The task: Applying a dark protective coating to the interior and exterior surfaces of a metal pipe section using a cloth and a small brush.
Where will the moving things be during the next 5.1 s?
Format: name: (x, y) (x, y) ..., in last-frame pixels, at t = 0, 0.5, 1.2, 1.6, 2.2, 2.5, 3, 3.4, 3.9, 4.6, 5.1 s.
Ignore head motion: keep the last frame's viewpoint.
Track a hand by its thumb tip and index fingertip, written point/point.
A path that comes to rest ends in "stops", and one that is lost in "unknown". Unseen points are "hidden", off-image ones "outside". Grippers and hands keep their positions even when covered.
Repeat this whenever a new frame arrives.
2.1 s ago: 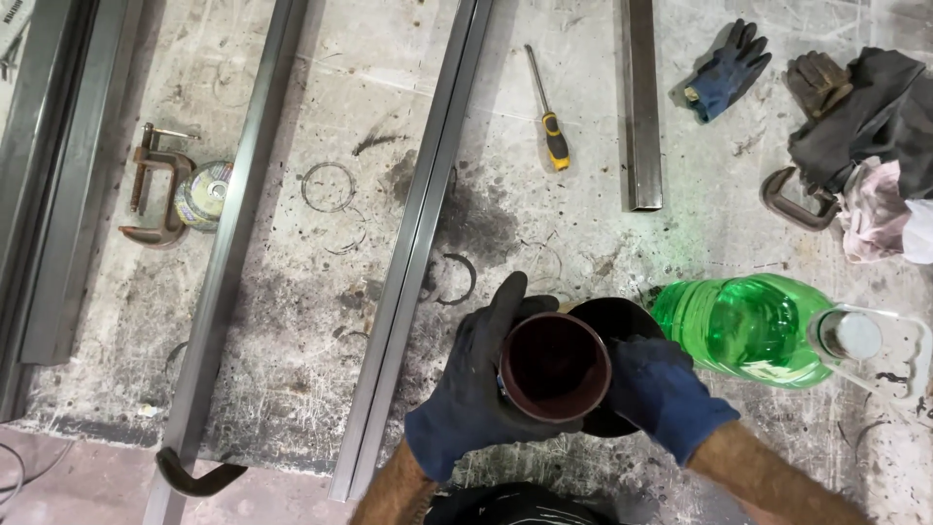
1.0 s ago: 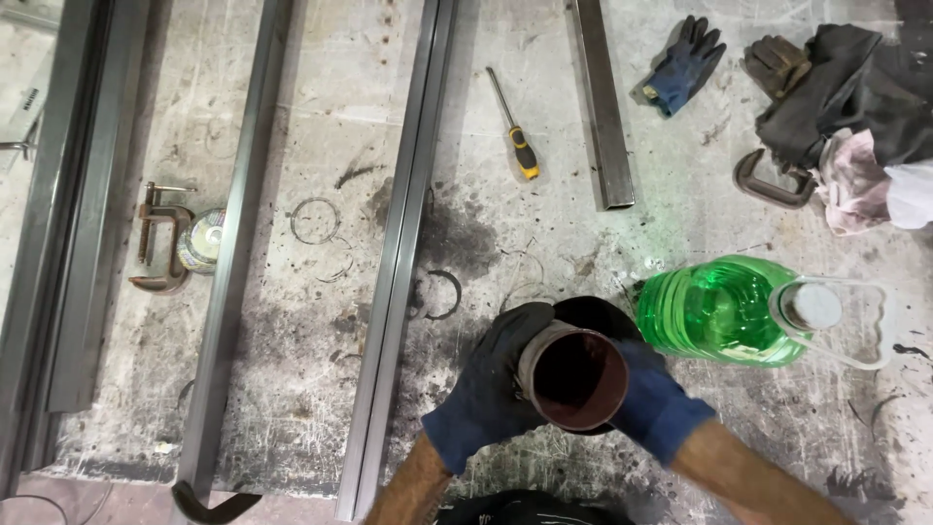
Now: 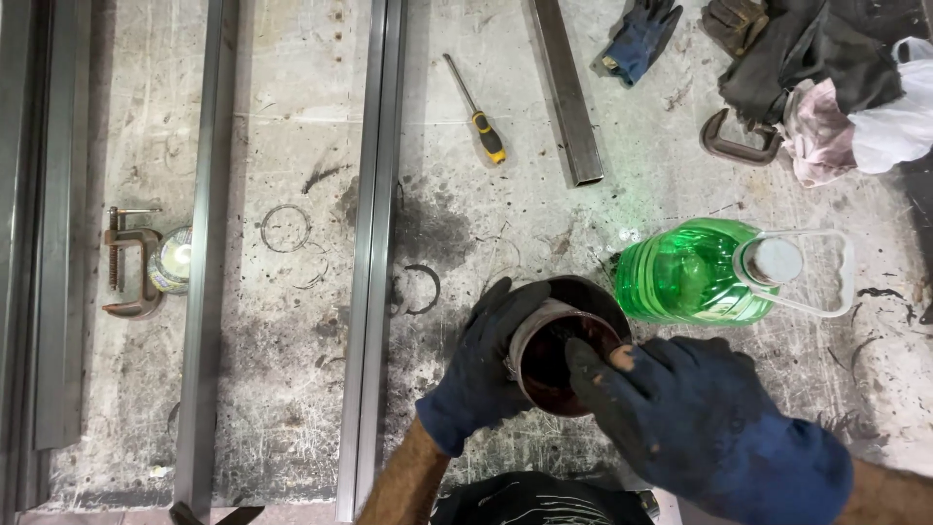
gray metal paint cup: (564, 359) (574, 355) (581, 355) (588, 367) (604, 384) (618, 380) (607, 386) (616, 382) (668, 403) (696, 382) (478, 323)
small paint brush: hidden hidden hidden (611, 342) (626, 382) (610, 394) (659, 400) (667, 395) (695, 380) (604, 354) (686, 388)
left hand: (562, 393)/(545, 302) (571, 395)/(551, 302) (584, 400)/(560, 299) (590, 401)/(566, 307) (590, 407)/(583, 324) (595, 412)/(587, 330) (597, 395)/(571, 321) (613, 398)/(584, 324) (673, 371)/(632, 281) (697, 186)/(729, 133) (471, 330)/(418, 290)
right hand: (600, 405)/(583, 379) (592, 404)/(571, 367) (611, 408)/(583, 379) (620, 399)/(604, 363) (645, 441)/(631, 392) (645, 445)/(631, 403) (682, 438)/(668, 401) (699, 424)/(679, 396) (710, 407)/(712, 369) (606, 397)/(619, 363) (755, 446)/(761, 410)

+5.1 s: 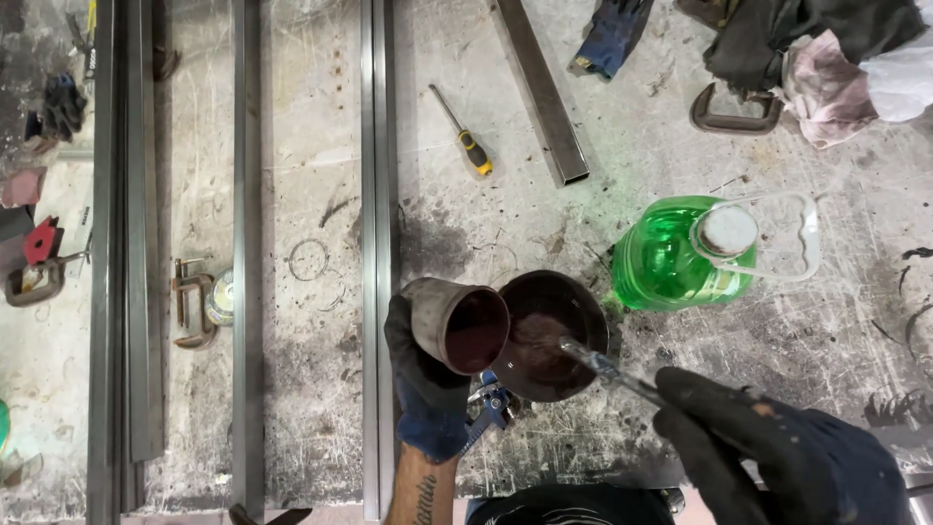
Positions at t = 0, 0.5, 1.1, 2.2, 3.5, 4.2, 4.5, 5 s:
gray metal paint cup: (455, 324) (453, 324) (472, 305) (503, 313) (507, 306) (498, 307) (507, 306) (498, 304)
small paint brush: (595, 362) (588, 348) (581, 333) (577, 357) (612, 343) (582, 345) (562, 365) (590, 340)
left hand: (447, 330)/(399, 299) (406, 302)/(394, 303) (435, 285)/(412, 270) (481, 295)/(428, 266) (488, 279)/(437, 250) (482, 269)/(426, 246) (492, 277)/(435, 247) (476, 276)/(428, 246)
right hand: (664, 413)/(660, 376) (548, 356)/(554, 344) (638, 382)/(627, 345) (618, 359)/(606, 344) (634, 385)/(635, 356) (604, 389)/(604, 366) (593, 391)/(583, 366) (616, 356)/(615, 340)

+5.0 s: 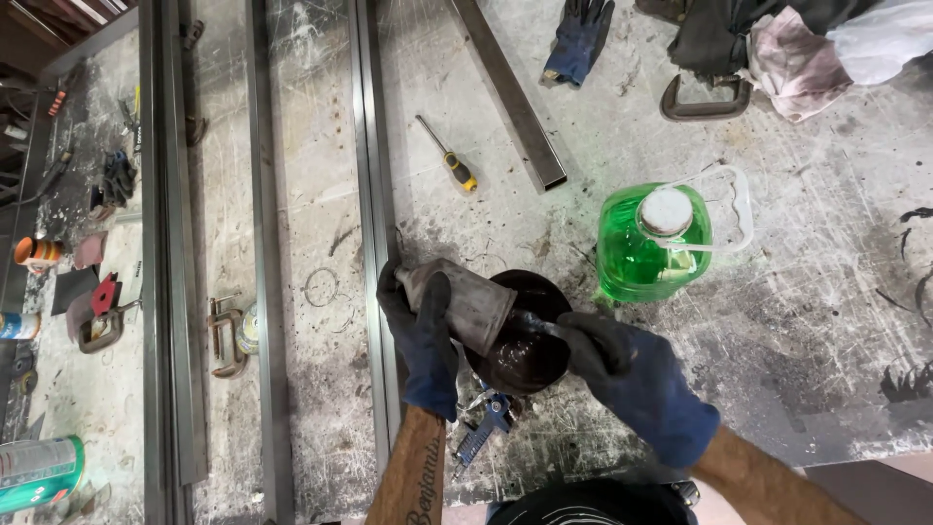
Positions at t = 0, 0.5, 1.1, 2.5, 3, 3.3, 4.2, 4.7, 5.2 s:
gray metal paint cup: (465, 303) (466, 294) (470, 295) (448, 297) (421, 313) (417, 312) (458, 299) (474, 307) (478, 301)
small paint brush: (542, 325) (548, 317) (527, 310) (523, 341) hidden hidden (520, 316) (516, 341) hidden
left hand: (438, 279)/(397, 258) (437, 271)/(396, 249) (428, 291)/(396, 260) (418, 270)/(386, 254) (384, 286)/(349, 281) (377, 290)/(343, 285) (426, 274)/(388, 248) (432, 279)/(406, 253) (435, 298)/(430, 268)
right hand: (568, 338)/(565, 323) (572, 345)/(566, 326) (556, 350)/(536, 319) (553, 350)/(540, 336) (499, 337)/(498, 328) (503, 355)/(509, 332) (549, 366)/(534, 326) (534, 357)/(522, 325) (567, 336)/(515, 338)

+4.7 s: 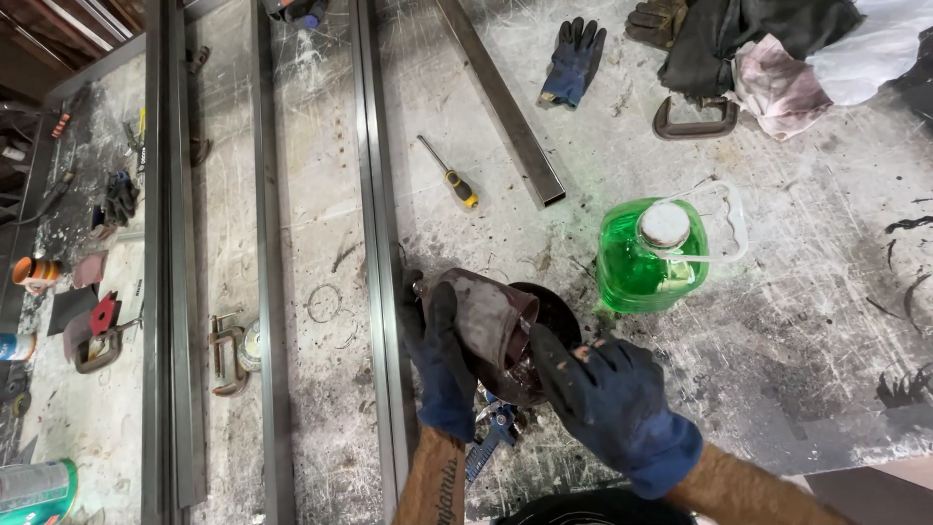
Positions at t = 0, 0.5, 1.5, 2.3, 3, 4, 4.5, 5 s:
gray metal paint cup: (483, 319) (485, 314) (488, 309) (461, 291) (448, 297) (445, 318) (438, 314) (482, 316)
small paint brush: (525, 351) hidden hidden (531, 379) (516, 330) (515, 335) (515, 338) (489, 349)
left hand: (442, 293)/(416, 267) (443, 312)/(437, 282) (454, 286)/(420, 260) (428, 272)/(393, 251) (401, 284)/(388, 256) (408, 284)/(397, 270) (388, 288)/(382, 287) (436, 284)/(428, 270)
right hand: (542, 367)/(531, 336) (575, 345)/(523, 349) (538, 355)/(534, 360) (568, 377)/(549, 371) (529, 346)/(525, 327) (525, 365)/(522, 358) (524, 361)/(521, 339) (523, 358)/(507, 315)

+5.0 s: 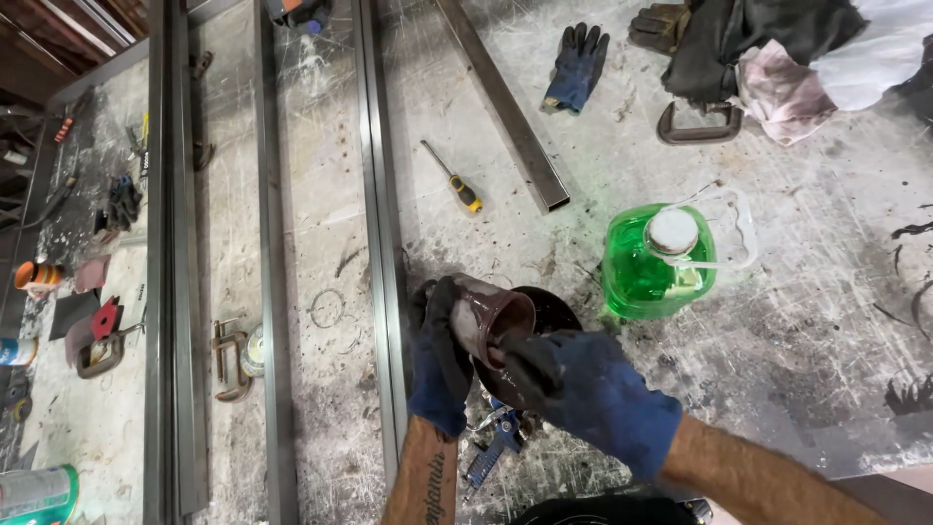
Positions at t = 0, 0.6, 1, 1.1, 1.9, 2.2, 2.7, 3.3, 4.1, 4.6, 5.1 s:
gray metal paint cup: (490, 321) (491, 320) (479, 322) (468, 314) (466, 311) (469, 317) (478, 317) (490, 318) (484, 316) (477, 330) (429, 324)
small paint brush: (499, 354) (506, 354) (511, 354) (512, 333) (531, 361) (546, 365) (565, 344) (538, 357) (542, 341) (543, 346) (545, 352)
left hand: (444, 289)/(435, 274) (457, 307)/(443, 278) (436, 288)/(428, 275) (433, 285)/(419, 272) (436, 285)/(401, 267) (441, 290)/(403, 268) (453, 293)/(414, 267) (460, 299)/(424, 271) (452, 300)/(417, 273) (436, 296)/(408, 268) (411, 293)/(365, 288)
right hand: (533, 364)/(516, 321) (511, 363)/(508, 329) (530, 376)/(510, 342) (531, 377)/(522, 352) (565, 388)/(556, 363) (578, 394)/(570, 369) (587, 384)/(576, 364) (558, 365)/(546, 352) (552, 356)/(539, 342) (528, 352)/(526, 331) (580, 398)/(578, 349)

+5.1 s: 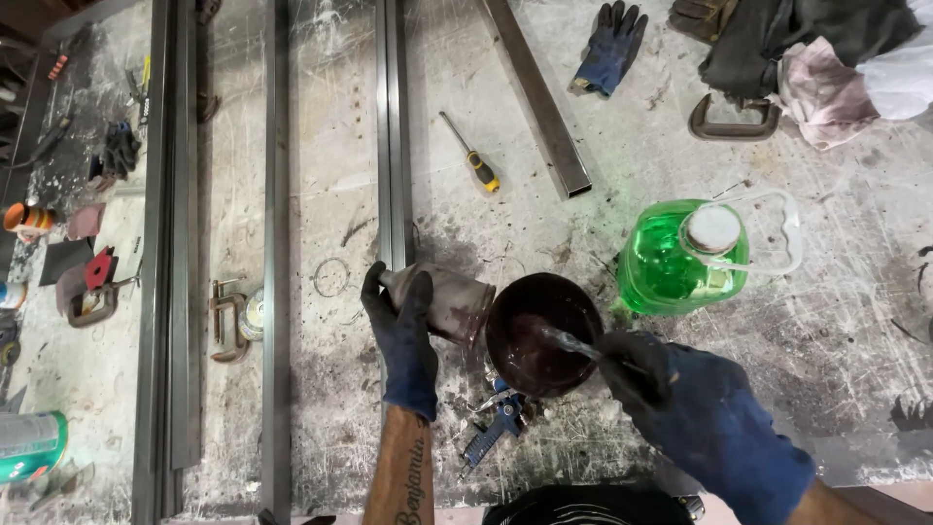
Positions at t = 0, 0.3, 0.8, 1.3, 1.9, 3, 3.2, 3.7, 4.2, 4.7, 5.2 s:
gray metal paint cup: (445, 303) (464, 310) (463, 305) (507, 303) (495, 292) (506, 292) (521, 297) (521, 296) (519, 300) (515, 293) (525, 300)
small paint brush: (566, 341) (560, 339) (551, 336) (548, 337) (545, 338) (577, 338) (584, 321) hidden hidden hidden hidden
left hand: (430, 270)/(381, 262) (440, 278)/(399, 268) (433, 274)/(397, 263) (475, 283)/(455, 251) (463, 279)/(426, 246) (479, 276)/(437, 244) (491, 278)/(451, 243) (481, 274)/(449, 241) (475, 278)/(447, 246) (477, 278)/(439, 241) (491, 283)/(452, 245)
right hand: (599, 390)/(600, 340) (544, 352)/(536, 337) (567, 370)/(559, 337) (597, 337)/(553, 330) (591, 338)/(566, 326) (609, 361)/(595, 343) (592, 346)/(579, 328) (589, 327)/(572, 320) (578, 318)/(563, 306) (572, 337)/(564, 317) (574, 355)/(566, 339)

